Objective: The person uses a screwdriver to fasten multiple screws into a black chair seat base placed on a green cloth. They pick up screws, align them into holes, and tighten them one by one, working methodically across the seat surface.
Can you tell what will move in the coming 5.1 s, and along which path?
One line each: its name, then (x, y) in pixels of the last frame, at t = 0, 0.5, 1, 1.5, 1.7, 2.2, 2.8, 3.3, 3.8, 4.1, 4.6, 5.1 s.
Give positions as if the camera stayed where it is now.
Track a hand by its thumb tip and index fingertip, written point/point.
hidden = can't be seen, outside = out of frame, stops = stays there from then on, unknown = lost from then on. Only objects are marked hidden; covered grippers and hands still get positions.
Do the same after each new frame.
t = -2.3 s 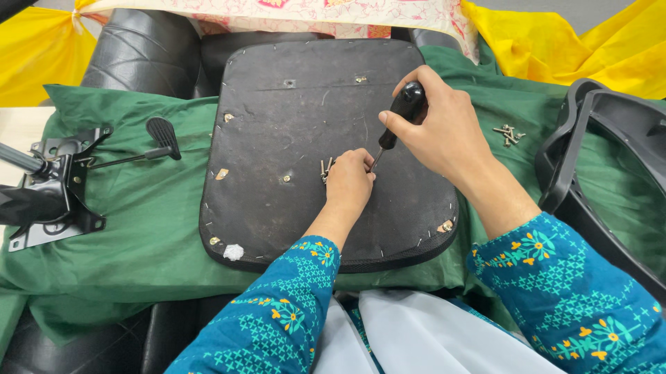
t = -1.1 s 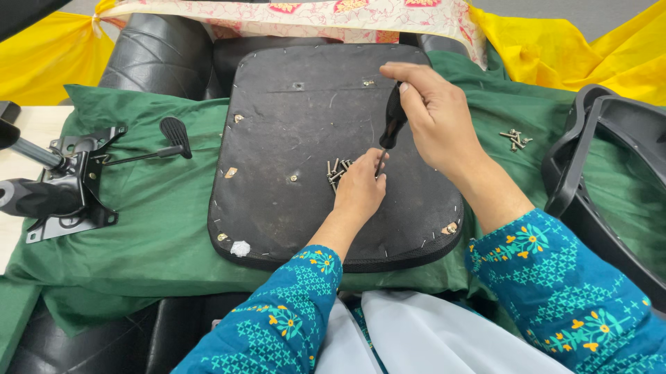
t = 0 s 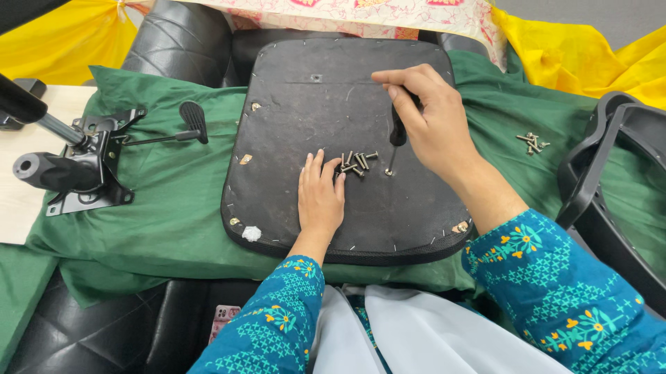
black-handled screwdriver: (399, 129) (401, 132) (407, 135) (405, 130) (398, 122) (394, 122) (391, 124) (397, 128) (408, 123) (414, 123) (413, 123) (405, 123)
silver screw: (388, 172) (389, 173) (392, 169) (390, 163) (391, 158) (394, 147) (389, 155) (386, 166) (391, 169) hidden hidden hidden
bunch of long silver screws: (356, 163) (356, 163) (356, 163) (356, 163) (356, 163) (371, 156) hidden hidden hidden (341, 172) (346, 168) (346, 168)
left hand: (343, 175)/(337, 159) (341, 176)/(342, 157) (342, 180)/(339, 157) (345, 177)/(340, 156) (359, 182)/(341, 157) (390, 185)/(383, 163) (375, 171)/(376, 165) (370, 175)/(375, 168) (362, 170)/(369, 166) (403, 179)/(392, 154) (399, 174)/(394, 164) (396, 176)/(393, 164)
right hand: (396, 90)/(382, 75) (405, 95)/(386, 74) (406, 106)/(400, 89) (402, 102)/(397, 89) (394, 90)/(386, 79) (397, 99)/(376, 89) (392, 106)/(375, 107) (387, 112)/(387, 111) (406, 96)/(407, 94) (410, 91)/(413, 100) (410, 99)/(406, 92) (398, 96)/(388, 89)

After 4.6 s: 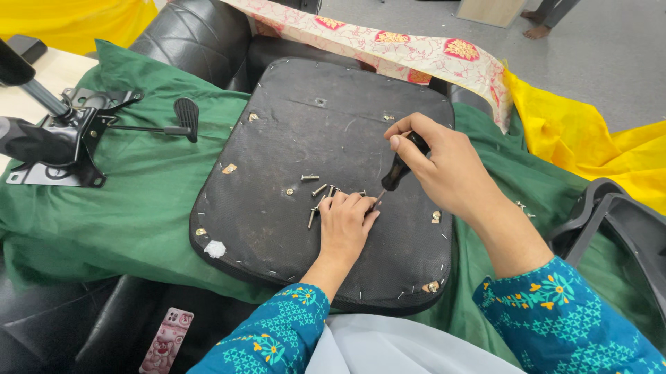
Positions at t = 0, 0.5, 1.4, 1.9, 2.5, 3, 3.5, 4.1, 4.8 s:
black-handled screwdriver: (399, 170) (389, 169) (386, 170) (386, 168) (390, 167) (390, 168) (389, 170) stops
right hand: (400, 146)/(398, 137) (387, 140)/(379, 130) (376, 151)/(370, 128) (396, 147)/(369, 122) (390, 126)/(385, 119) (394, 125)/(380, 117) (394, 136)/(384, 124) (387, 134)/(378, 118) (386, 137)/(376, 126)

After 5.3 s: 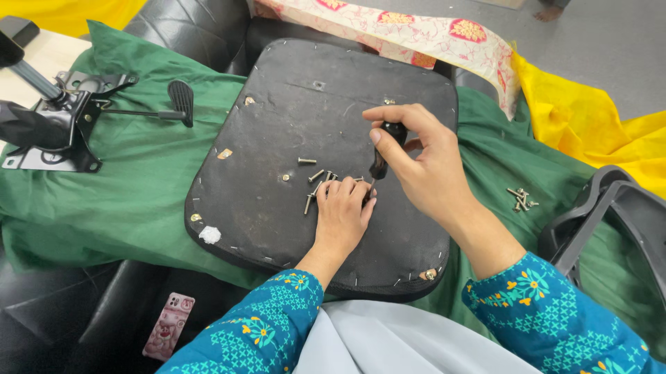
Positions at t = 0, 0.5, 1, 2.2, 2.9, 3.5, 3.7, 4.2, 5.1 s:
black-handled screwdriver: (381, 159) (383, 161) (388, 154) (389, 152) (390, 155) (385, 153) (381, 157) (377, 157) (413, 155)
left hand: (374, 201)/(369, 192) (373, 202)/(369, 191) (371, 203)/(371, 192) (374, 202)/(371, 185) (373, 203)/(370, 187) (370, 204)/(370, 195) (370, 204)/(372, 193) (372, 199)/(369, 192) (353, 200)/(339, 173)
right hand: (377, 135)/(370, 118) (382, 131)/(378, 114) (402, 121)/(385, 101) (404, 124)/(385, 101) (396, 124)/(384, 108) (397, 124)/(380, 104) (378, 124)/(368, 109) (378, 129)/(360, 109) (402, 147)/(423, 133)

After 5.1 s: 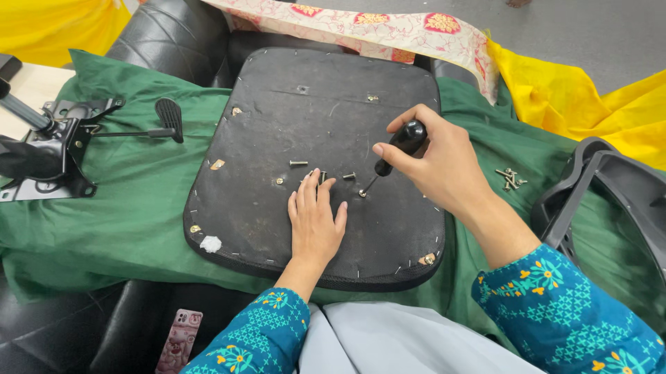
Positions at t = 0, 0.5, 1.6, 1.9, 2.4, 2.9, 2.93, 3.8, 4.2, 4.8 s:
black-handled screwdriver: (391, 157) (418, 127) (339, 127) stops
silver screw: (299, 163) (299, 163) (281, 74) (289, 65) (289, 63) (290, 61) (290, 61) (290, 53) hidden hidden
left hand: (344, 205)/(329, 180) (282, 171)/(270, 154) (289, 96)/(289, 94) (293, 89)/(295, 87) (303, 86)/(299, 88) (299, 82)/(298, 86) (299, 82)/(298, 86) (298, 83)/(303, 82) (304, 79)/(296, 77) (299, 84)/(299, 84)
right hand: (380, 151)/(400, 135) (417, 136)/(407, 133) (349, 148)/(348, 135) (347, 144)/(345, 136) stops

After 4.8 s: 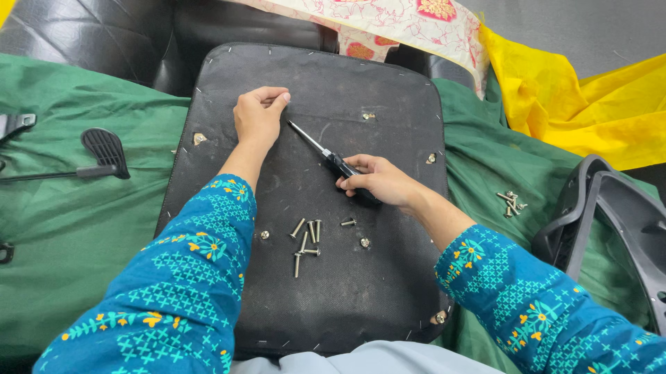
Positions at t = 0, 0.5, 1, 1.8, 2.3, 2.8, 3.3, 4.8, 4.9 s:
black-handled screwdriver: (332, 158) (334, 158) (333, 160) (333, 161) (332, 161) (333, 161) (337, 118) (280, 34) (281, 34)
silver screw: hidden hidden hidden hidden hidden (287, 104) (283, 98) (283, 92) (285, 91)
right hand: (344, 185)/(338, 169) (345, 185)/(339, 168) (344, 186)/(338, 171) (344, 186)/(338, 170) (346, 184)/(337, 170) (345, 187)/(337, 171) (344, 140)/(349, 104) outside outside

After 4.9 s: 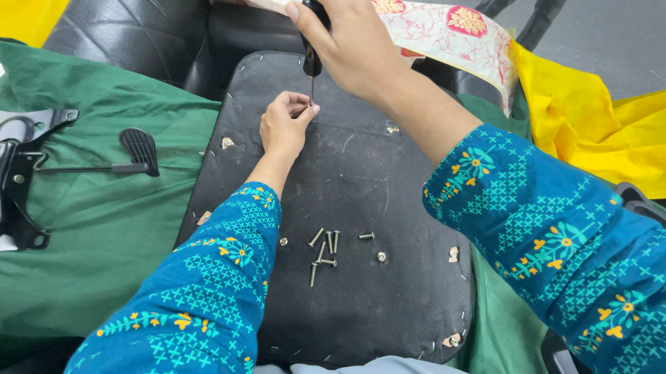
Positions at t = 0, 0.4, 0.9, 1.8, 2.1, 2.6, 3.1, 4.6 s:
right hand: (299, 14)/outside (297, 2)/(302, 1) (300, 14)/(308, 1) (308, 8)/(314, 16) (308, 6)/(321, 35) (307, 5)/(317, 27) (305, 15)/(302, 15) (315, 12)/(316, 6)

